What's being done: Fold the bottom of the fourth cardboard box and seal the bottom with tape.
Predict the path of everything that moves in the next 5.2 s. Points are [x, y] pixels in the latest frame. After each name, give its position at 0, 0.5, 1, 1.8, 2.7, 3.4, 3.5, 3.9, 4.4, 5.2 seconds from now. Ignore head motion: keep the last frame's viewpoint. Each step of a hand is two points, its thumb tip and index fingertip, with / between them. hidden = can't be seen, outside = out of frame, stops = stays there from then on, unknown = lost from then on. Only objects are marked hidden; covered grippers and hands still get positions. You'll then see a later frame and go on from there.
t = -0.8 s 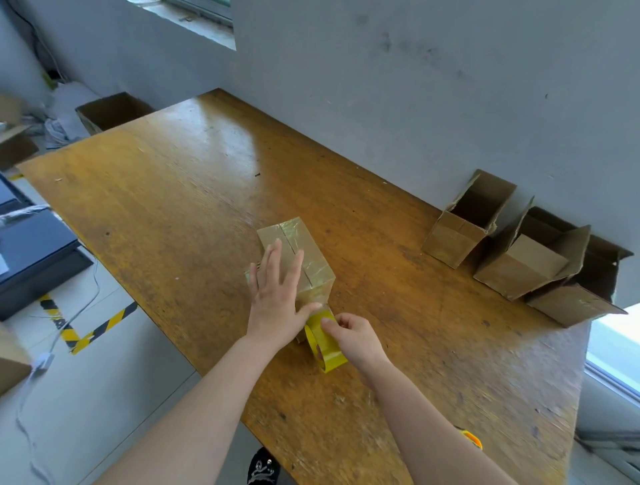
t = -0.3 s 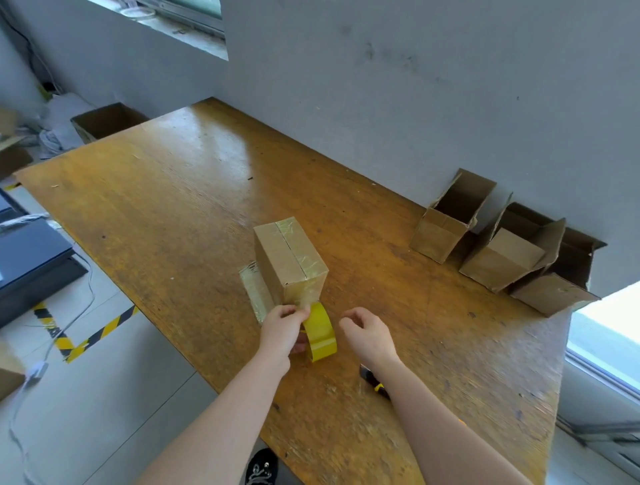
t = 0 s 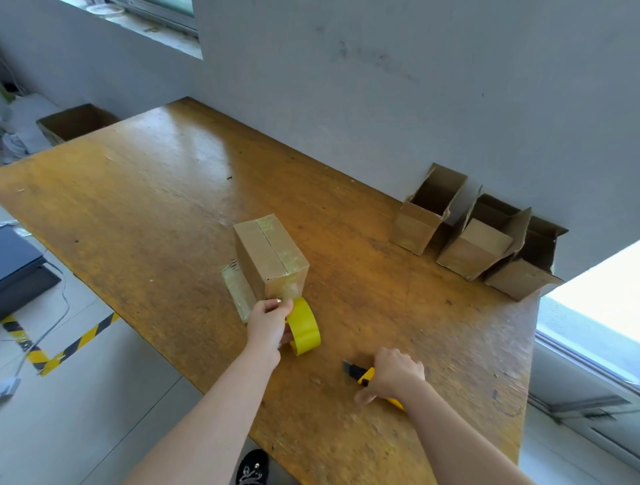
small brown cardboard box: [270, 263] [270, 263] [270, 263] [270, 263] [265, 257] [268, 256] [268, 257] [266, 258] [262, 254] [262, 253]
yellow tape roll: [300, 326] [301, 329] [303, 331] [301, 334] [296, 333] [282, 348] [285, 347] [278, 346] [284, 354] [284, 354]
yellow and black utility knife: [384, 387] [351, 306] [334, 296] [349, 314] [367, 329] stops
left hand: [290, 300]/[283, 302] [290, 301]/[283, 302] [289, 305]/[283, 303] [289, 304]/[285, 304] [285, 302]/[283, 300] [291, 317]/[290, 316] [299, 318]/[296, 318] [309, 350]/[310, 330] [278, 288]/[272, 256] [279, 294]/[259, 243]
right hand: [354, 398]/[379, 368] [335, 304]/[341, 295] [306, 294]/[312, 294] [322, 311]/[331, 311] [278, 295]/[280, 254] [282, 291]/[281, 251] [280, 291]/[281, 249] [283, 289]/[281, 249] [290, 285]/[278, 246] [294, 293]/[294, 242]

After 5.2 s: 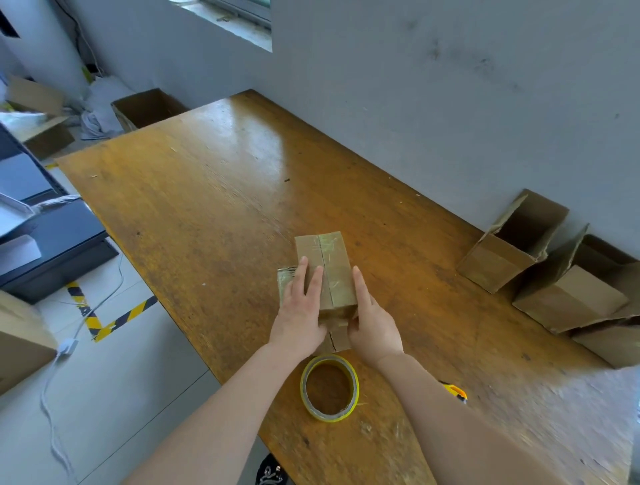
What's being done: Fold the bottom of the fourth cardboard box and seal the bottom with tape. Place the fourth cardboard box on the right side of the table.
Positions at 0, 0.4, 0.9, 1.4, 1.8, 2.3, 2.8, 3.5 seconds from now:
small brown cardboard box: [324, 279] [324, 254] [278, 277] [280, 272] [299, 265] [338, 280] [391, 235] [447, 206]
left hand: [333, 321]/[319, 264] [307, 272]/[299, 245] [252, 277]/[258, 282] [241, 286]/[233, 275] [262, 262]/[258, 258] [309, 276]/[301, 255] [370, 224]/[372, 208] [436, 195]/[446, 181]
right hand: [349, 322]/[356, 267] [351, 291]/[348, 254] [299, 288]/[293, 258] [327, 281]/[336, 276] [335, 274]/[346, 259] [364, 285]/[372, 273] [410, 244]/[427, 236] [462, 213]/[474, 209]

